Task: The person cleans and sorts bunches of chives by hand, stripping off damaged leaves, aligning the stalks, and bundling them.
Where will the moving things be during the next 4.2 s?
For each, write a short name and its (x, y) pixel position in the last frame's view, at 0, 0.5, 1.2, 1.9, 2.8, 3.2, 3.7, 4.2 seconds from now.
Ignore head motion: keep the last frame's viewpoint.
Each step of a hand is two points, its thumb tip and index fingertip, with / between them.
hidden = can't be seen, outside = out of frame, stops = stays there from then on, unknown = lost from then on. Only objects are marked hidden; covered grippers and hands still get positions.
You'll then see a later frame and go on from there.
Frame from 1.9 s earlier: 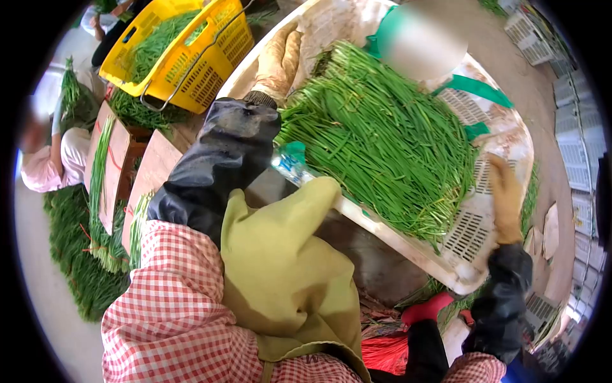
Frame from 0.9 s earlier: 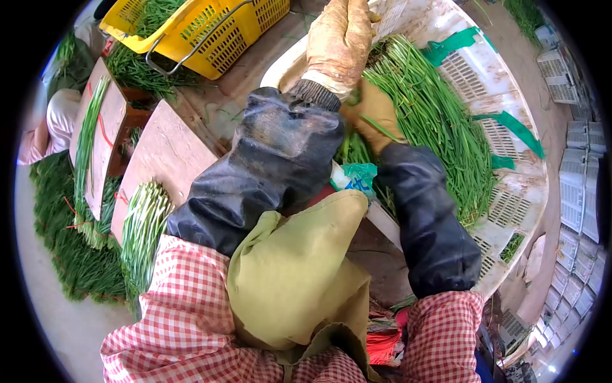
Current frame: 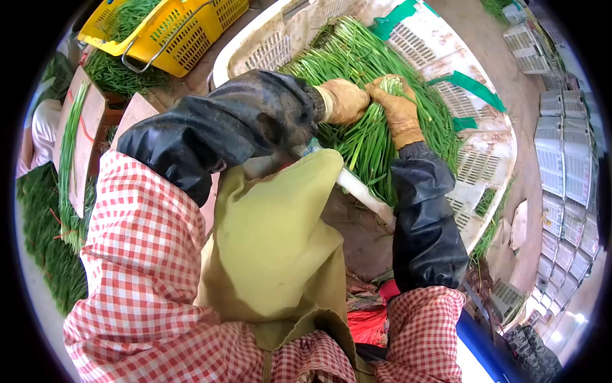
bunch of green chives: (375, 136) (538, 251) outside (388, 286) (379, 316) (383, 317) (411, 294) (412, 367)
left hand: (357, 111)/(357, 103) (320, 288)/(311, 269) outside/(437, 375) (392, 306)/(400, 303) (383, 329)/(389, 307) (385, 343)/(389, 323) (399, 341)/(406, 320) (350, 323)/(344, 302)

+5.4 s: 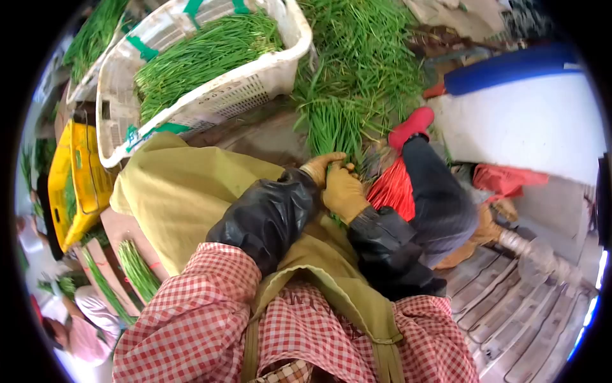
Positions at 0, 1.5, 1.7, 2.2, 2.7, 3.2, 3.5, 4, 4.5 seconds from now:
bunch of green chives: (337, 139) (273, 72) (255, 72) (168, 117) (149, 73) (183, 194) (200, 206) (152, 191) (156, 184)
left hand: (342, 146)/(351, 159) (173, 83)/(178, 63) (141, 78)/(150, 54) (52, 191)/(62, 178) (53, 178)/(57, 146) (141, 256)/(133, 233) (156, 270)/(156, 264) (153, 269)/(164, 273) (147, 265)/(163, 245)
right hand: (330, 181)/(338, 174) (332, 117)/(304, 115) (356, 123)/(332, 130) (399, 114)/(382, 114) (256, 128)/(258, 101) (315, 77)/(310, 94) (346, 69)/(345, 78) (287, 126)/(278, 142) (275, 132)/(283, 152)

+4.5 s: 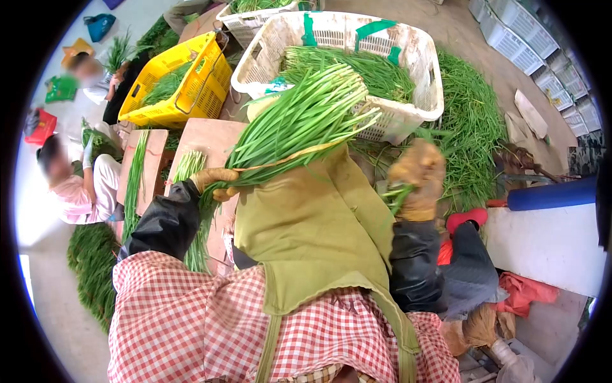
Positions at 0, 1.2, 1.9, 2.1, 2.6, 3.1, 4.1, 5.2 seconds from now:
bunch of green chives: (295, 126) (305, 137) (348, 143) (339, 131) (305, 164) (304, 167) (311, 143) (304, 146)
left hand: (234, 173)/(254, 173) (238, 175)/(237, 182) (281, 135)/(293, 108) (259, 124)/(285, 96) (225, 181)/(255, 161) (220, 186)/(247, 168) (250, 196)/(251, 162) (231, 180)/(235, 147)
right hand: (430, 146)/(428, 159) (385, 139)/(385, 129) (416, 170)/(391, 180) (427, 178)/(417, 188) (397, 125)/(386, 122) (427, 139)/(432, 151) (426, 153)/(425, 160) (413, 147)/(414, 149)

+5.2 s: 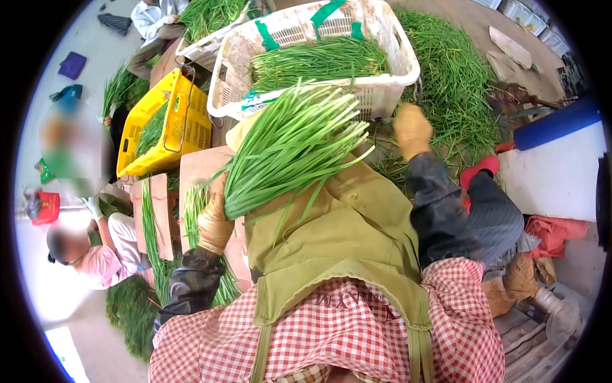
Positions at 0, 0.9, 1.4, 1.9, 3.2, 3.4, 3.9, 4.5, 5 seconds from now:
bunch of green chives: (289, 151) (299, 146) (288, 162) (296, 166) (302, 153) (302, 149) (307, 155) (303, 155) (295, 148)
left hand: (231, 204)/(223, 174) (248, 198)/(242, 174) (229, 197)/(225, 164) (227, 190)/(230, 158) (244, 200)/(244, 170) (250, 203)/(245, 174) (241, 164)/(256, 122) (238, 193)/(230, 203) (238, 206)/(240, 216)
right hand: (399, 117)/(401, 118) (403, 107)/(396, 110) (352, 152)/(340, 148) (437, 134)/(437, 127) (461, 94)/(453, 96) (411, 121)/(398, 118) (387, 156)/(382, 152) (439, 137)/(443, 113) (420, 106)/(413, 103)

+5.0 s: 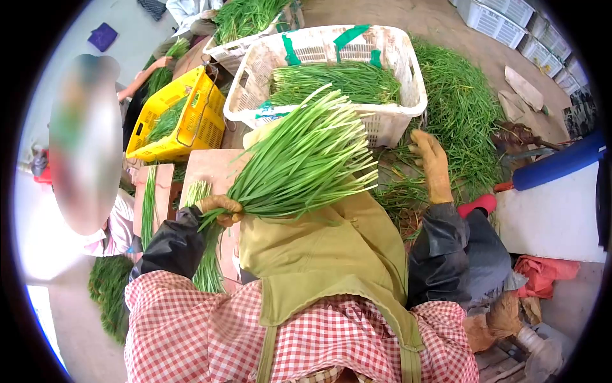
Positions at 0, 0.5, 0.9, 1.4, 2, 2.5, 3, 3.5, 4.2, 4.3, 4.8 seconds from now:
bunch of green chives: (298, 161) (297, 165) (300, 167) (300, 169) (285, 177) (302, 169) (276, 151) (277, 149) stops
right hand: (420, 137)/(415, 134) (433, 123)/(432, 120) (364, 111)/(363, 108) (396, 104)/(388, 100) (330, 131)/(335, 120) (380, 124)/(385, 126) (403, 147)/(403, 140) (389, 140)/(391, 142) (324, 138)/(331, 131) (326, 136)/(332, 129) (409, 118)/(414, 119)

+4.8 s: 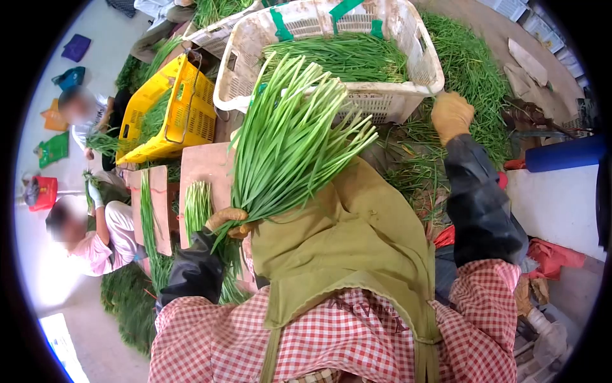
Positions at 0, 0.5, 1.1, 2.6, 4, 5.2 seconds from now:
bunch of green chives: (287, 144) (286, 144) (291, 142) (410, 36) (383, 205) (386, 204)
left hand: (240, 214)/(251, 223) (243, 214)/(245, 227) (245, 213)/(247, 228) (308, 59)/(312, 34) (390, 152)/(407, 181) (366, 171)/(386, 182)
right hand: (429, 100)/(433, 100) (362, 138)/(357, 143) (362, 128)/(362, 133) (384, 139)/(359, 146) (469, 118)/(427, 120) (480, 193)/(473, 190)

